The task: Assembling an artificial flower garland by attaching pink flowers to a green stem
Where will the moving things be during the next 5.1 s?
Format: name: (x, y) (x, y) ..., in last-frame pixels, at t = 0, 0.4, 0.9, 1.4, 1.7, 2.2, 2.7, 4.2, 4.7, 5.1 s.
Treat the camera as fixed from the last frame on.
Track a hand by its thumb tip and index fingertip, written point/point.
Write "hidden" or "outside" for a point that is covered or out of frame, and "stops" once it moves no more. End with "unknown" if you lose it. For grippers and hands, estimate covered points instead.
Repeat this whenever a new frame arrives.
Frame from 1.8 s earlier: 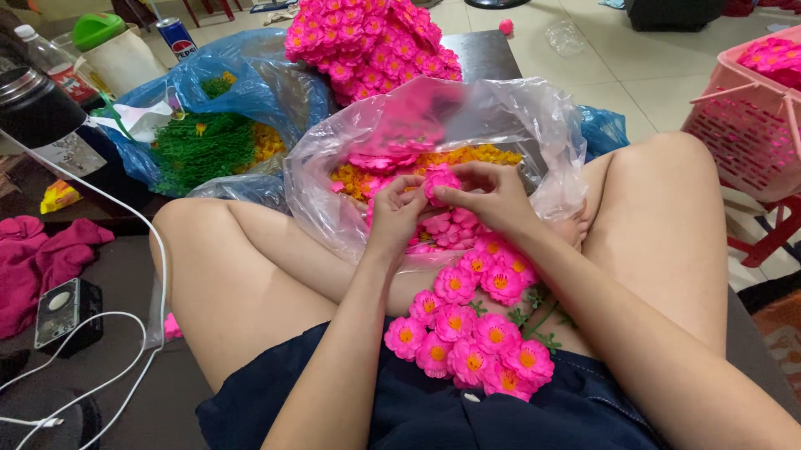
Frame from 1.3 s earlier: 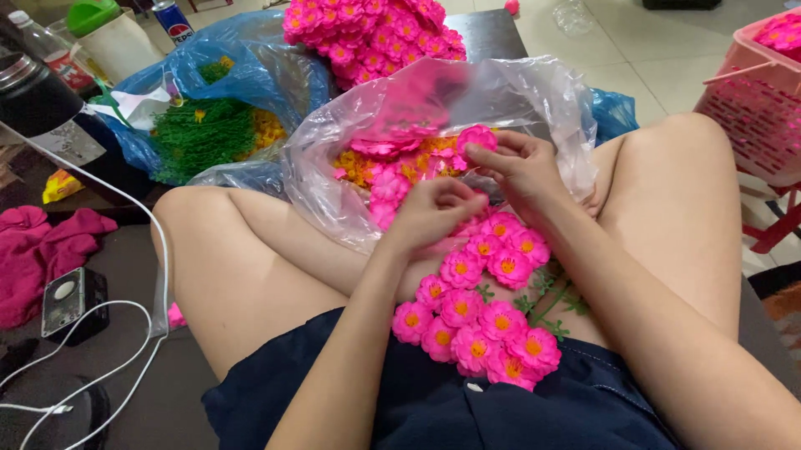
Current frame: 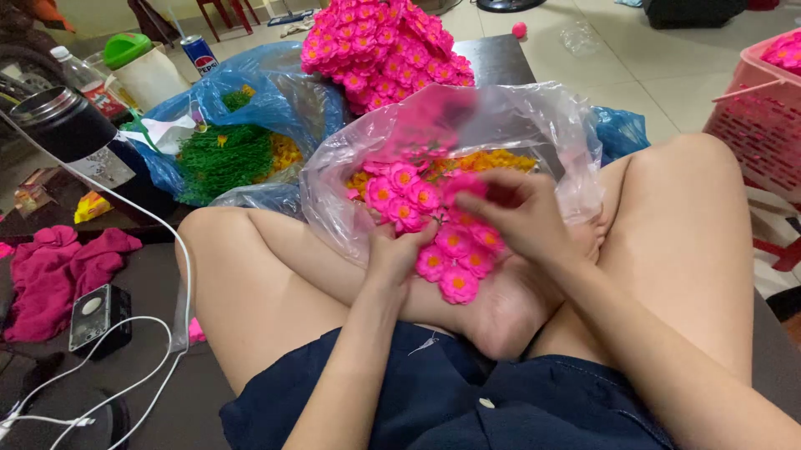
pink artificial flower: (464, 190) (443, 223) (438, 229) (439, 226) (438, 227) (439, 225) (439, 225) (435, 231) stops
left hand: (445, 218)/(429, 210) (443, 228)/(430, 216) (437, 235)/(430, 218) (434, 233)/(432, 216) (432, 231)/(433, 213) (433, 227)/(435, 217) (434, 229)/(433, 220) (426, 237)/(432, 225) (419, 243)/(425, 236) (422, 240)/(426, 240)
right hand: (448, 200)/(459, 181) (442, 230)/(450, 215) (438, 231)/(445, 218) (444, 229)/(447, 222) (442, 228)/(447, 219) (446, 228)/(447, 219) (444, 228)/(445, 219) (437, 232)/(446, 231) (431, 230)/(441, 230) (430, 229)/(444, 229)

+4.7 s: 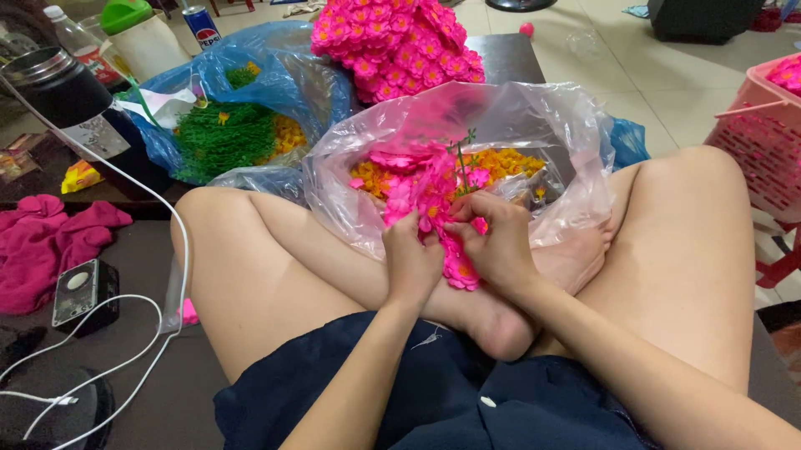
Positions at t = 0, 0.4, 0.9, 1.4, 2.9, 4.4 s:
pink flower garland on green stem grid: (441, 215) (444, 215) (452, 217) (493, 328) stops
pink artificial flower: (439, 221) (440, 223) (449, 196) hidden hidden hidden
left hand: (429, 235)/(436, 229) (432, 233)/(436, 234) (445, 212)/(441, 190) (422, 224)/(407, 217) (412, 253)/(409, 254) (450, 228)/(455, 222)
right hand: (444, 223)/(455, 224) (442, 222)/(456, 223) (480, 155)/(488, 148) (520, 214)/(524, 203) (425, 195)/(426, 190) (497, 182)/(499, 174)

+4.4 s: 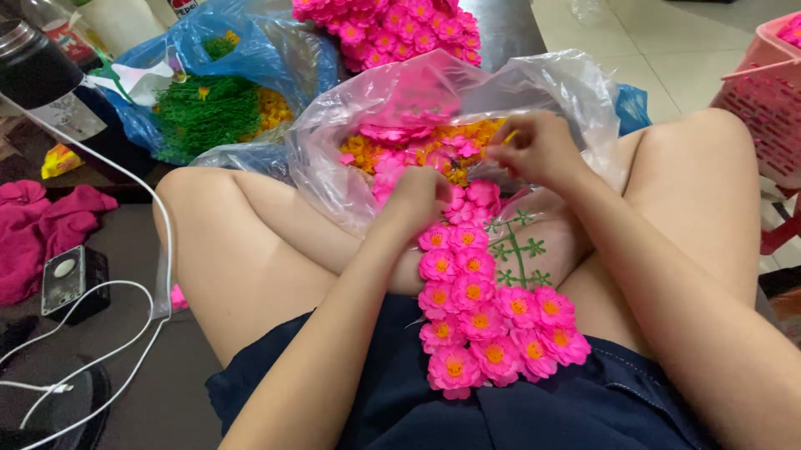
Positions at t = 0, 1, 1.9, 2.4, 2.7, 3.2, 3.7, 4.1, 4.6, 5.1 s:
pink artificial flower: hidden hidden hidden hidden (447, 134) (450, 144) (464, 154) (444, 158) (461, 163) (449, 154)
left hand: (443, 205)/(448, 199) (450, 151)/(444, 140) (450, 143)/(452, 137) (446, 132)/(443, 131) (456, 147)/(453, 144) (446, 144)/(440, 147) (465, 146)/(453, 138) (442, 159)/(433, 151) (453, 173)/(462, 166) (447, 149)/(443, 151)
right hand: (490, 155)/(493, 146) (512, 144)/(502, 140) (515, 148)/(502, 147) (502, 147)/(499, 147) (449, 125)/(484, 132) (471, 133)/(476, 142) (463, 150)/(472, 157) (452, 163)/(451, 162) (468, 157)/(465, 163) (456, 155)/(448, 149)

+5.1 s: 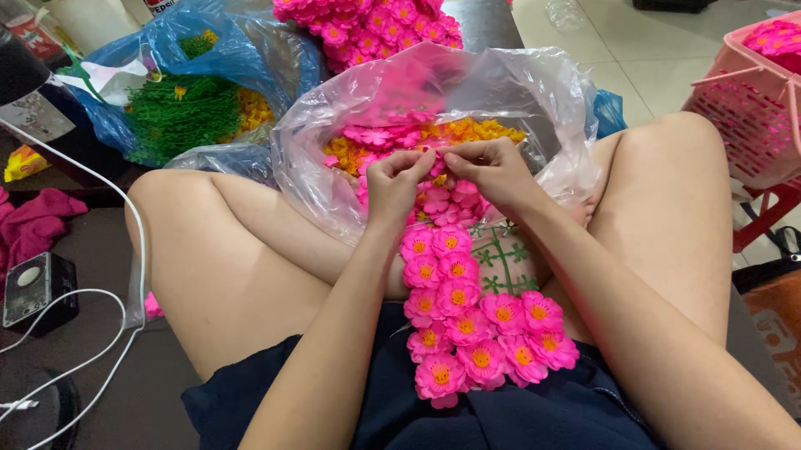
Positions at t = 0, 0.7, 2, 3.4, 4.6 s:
pink artificial flower: (437, 156) (442, 154) (428, 169) (428, 163) (486, 140)
left hand: (434, 151)/(431, 153) (423, 164)/(429, 167) (423, 160)/(422, 154) (420, 155)/(416, 151) (432, 185)/(437, 176)
right hand: (444, 157)/(435, 151) (457, 148)/(457, 151) (433, 174)/(437, 169) (432, 164)/(437, 151) (474, 132)/(475, 133)

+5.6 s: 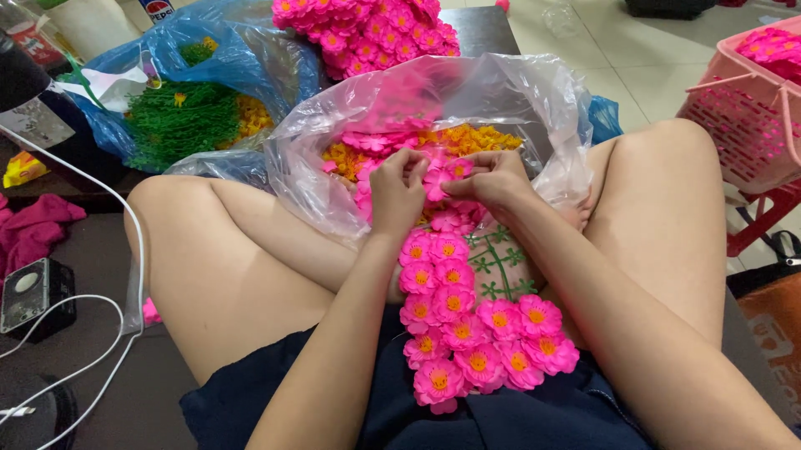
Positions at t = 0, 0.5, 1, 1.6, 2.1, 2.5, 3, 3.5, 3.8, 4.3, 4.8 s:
pink artificial flower: (458, 171) (458, 168) (461, 170) (426, 173) (428, 175) (427, 175) (433, 174) (437, 168) (435, 169) (430, 164) (433, 161)
left hand: (427, 162)/(428, 161) (434, 169)/(431, 166) (403, 160)/(394, 157) (414, 158)/(414, 160) (425, 161)/(421, 157) (421, 162)/(420, 161) (429, 163)/(432, 162) (427, 170)/(430, 156) (427, 175)/(420, 161) (425, 166)/(403, 160) (428, 156)/(417, 156)
right hand: (450, 185)/(457, 169) (440, 182)/(454, 168) (442, 183)/(457, 169) (425, 191)/(429, 176) (428, 181)/(433, 170) (429, 184)/(432, 172) (431, 177)/(436, 168) (430, 170)/(446, 156) (425, 175)/(430, 168) (427, 178)/(440, 154) (428, 172)/(435, 155)

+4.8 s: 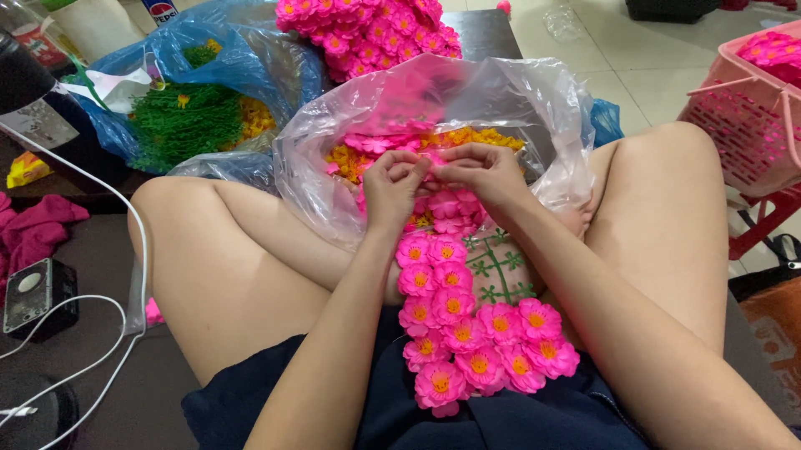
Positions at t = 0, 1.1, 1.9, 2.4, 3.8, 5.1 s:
pink artificial flower: (434, 164) (451, 167) (454, 160) (438, 168) stops
left hand: (429, 159)/(418, 159) (438, 183)/(441, 166) (435, 170)/(426, 167) (432, 163)/(433, 164) (430, 175)/(429, 168) (430, 189)/(437, 167)
right hand: (429, 174)/(437, 158) (463, 153)/(470, 148) (465, 146)/(474, 146) (447, 154)/(454, 145) (435, 168)/(430, 158) (426, 181)/(439, 178)

